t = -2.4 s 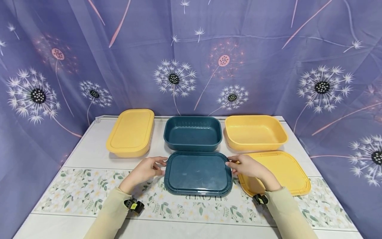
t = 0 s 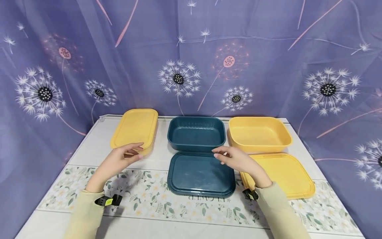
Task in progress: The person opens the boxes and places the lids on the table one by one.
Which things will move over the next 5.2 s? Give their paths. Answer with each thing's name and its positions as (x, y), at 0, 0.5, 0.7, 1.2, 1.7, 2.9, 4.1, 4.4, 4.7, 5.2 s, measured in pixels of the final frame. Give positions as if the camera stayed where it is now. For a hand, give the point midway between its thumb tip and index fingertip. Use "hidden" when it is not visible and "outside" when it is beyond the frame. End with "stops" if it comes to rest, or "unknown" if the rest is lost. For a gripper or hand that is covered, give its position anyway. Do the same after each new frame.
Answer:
yellow plastic lid: (135, 128) (135, 128) (135, 128) (135, 128) (135, 128) (134, 129) (130, 133) (129, 134) (128, 134) (127, 136)
yellow plastic box: (136, 135) (136, 135) (136, 135) (136, 135) (136, 135) (135, 137) (131, 140) (130, 141) stops
left hand: (145, 150) (129, 148) (124, 147) (121, 141) (115, 137) (115, 140) (116, 146) stops
right hand: (215, 154) (198, 144) (188, 142) (173, 137) (160, 136) (151, 140) (149, 142) (149, 143) (150, 140) (152, 139)

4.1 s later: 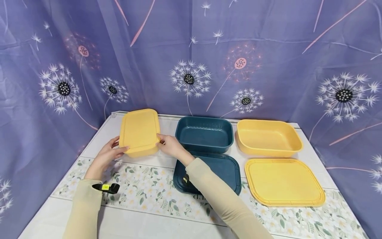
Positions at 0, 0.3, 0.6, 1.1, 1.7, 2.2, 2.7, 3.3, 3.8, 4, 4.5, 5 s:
left hand: (126, 141) (125, 141) (125, 141) (125, 142) (123, 139) (119, 138) (123, 138) (127, 137) (121, 137) (113, 137) stops

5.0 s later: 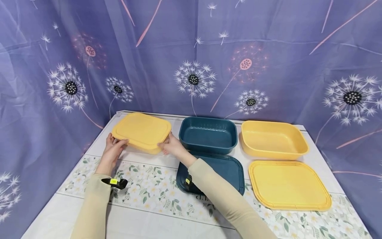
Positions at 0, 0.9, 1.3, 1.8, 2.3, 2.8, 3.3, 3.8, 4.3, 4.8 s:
yellow plastic box: (142, 136) (144, 132) (145, 132) (145, 132) (146, 131) stops
left hand: (119, 136) (124, 134) (125, 134) (124, 132) (126, 131) (126, 131) (126, 131) (126, 133) (125, 135) (123, 138)
right hand: (165, 136) (167, 134) (167, 134) (169, 132) (169, 132) (170, 132) (171, 131) (171, 133) (171, 136) (170, 138)

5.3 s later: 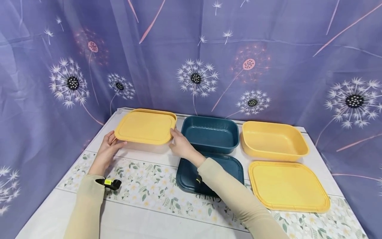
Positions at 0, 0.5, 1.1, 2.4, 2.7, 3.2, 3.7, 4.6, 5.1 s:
yellow plastic lid: (146, 127) (146, 127) (145, 128) (141, 130) (139, 129) (136, 129) (134, 128) (131, 127) (128, 127)
left hand: (121, 136) (121, 134) (120, 136) (112, 133) (110, 131) (108, 127) (105, 125) (98, 123) (94, 120)

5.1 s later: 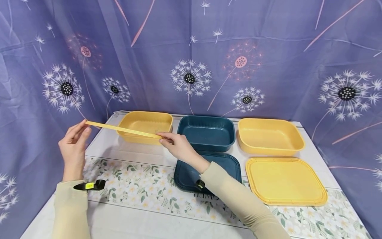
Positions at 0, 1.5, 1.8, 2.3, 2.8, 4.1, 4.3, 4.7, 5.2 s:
yellow plastic lid: (123, 129) (123, 137) (125, 141) (125, 147) (126, 153) (129, 162) (129, 163) (129, 163) (129, 166)
left hand: (88, 124) (85, 125) (87, 127) (92, 130) (95, 134) (103, 144) (104, 144) (105, 145) (107, 148)
right hand: (159, 137) (160, 140) (160, 142) (159, 145) (159, 148) (160, 151) (160, 151) (160, 153) (160, 157)

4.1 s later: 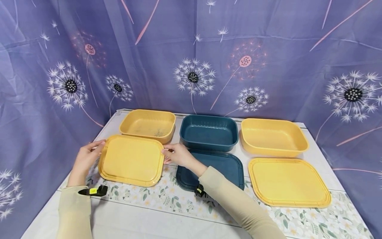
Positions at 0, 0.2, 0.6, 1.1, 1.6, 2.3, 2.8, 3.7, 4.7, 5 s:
yellow plastic lid: (131, 160) (131, 161) (132, 162) (132, 165) stops
left hand: (106, 142) (107, 142) (108, 143) (110, 147) (111, 148) stops
right hand: (162, 149) (163, 150) (162, 152) (163, 156) (163, 158) (164, 161) (164, 161) (165, 157) stops

